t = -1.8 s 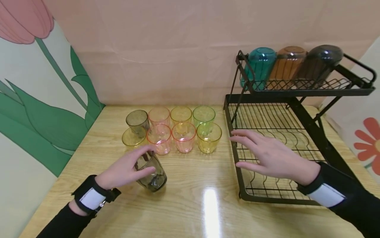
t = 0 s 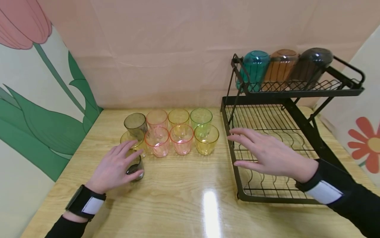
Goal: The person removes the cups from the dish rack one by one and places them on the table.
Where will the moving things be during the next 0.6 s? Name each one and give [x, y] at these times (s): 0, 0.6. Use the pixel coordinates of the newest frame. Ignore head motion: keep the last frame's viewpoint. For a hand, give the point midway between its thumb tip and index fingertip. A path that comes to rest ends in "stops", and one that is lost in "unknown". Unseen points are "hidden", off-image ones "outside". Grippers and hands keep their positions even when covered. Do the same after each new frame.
left hand: [153, 161] [190, 164]
right hand: [242, 150] [249, 101]

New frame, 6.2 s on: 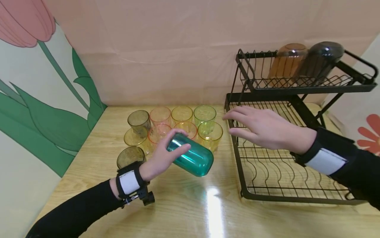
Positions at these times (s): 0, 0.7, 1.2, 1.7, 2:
teal transparent cup: [191, 155] [165, 160] [162, 161] stops
left hand: [199, 141] [185, 161] [182, 160] [182, 158] [182, 155]
right hand: [237, 126] [258, 137] [261, 138] [276, 111] [295, 59]

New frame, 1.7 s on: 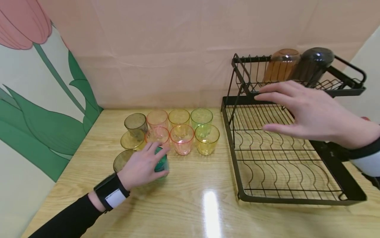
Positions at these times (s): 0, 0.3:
right hand: [271, 113] [288, 64]

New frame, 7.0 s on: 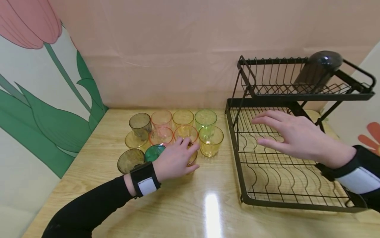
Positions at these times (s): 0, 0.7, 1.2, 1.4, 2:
left hand: [208, 157] [209, 160] [211, 155] [219, 147] [219, 116]
right hand: [264, 132] [264, 135] [268, 135] [271, 132] [277, 103]

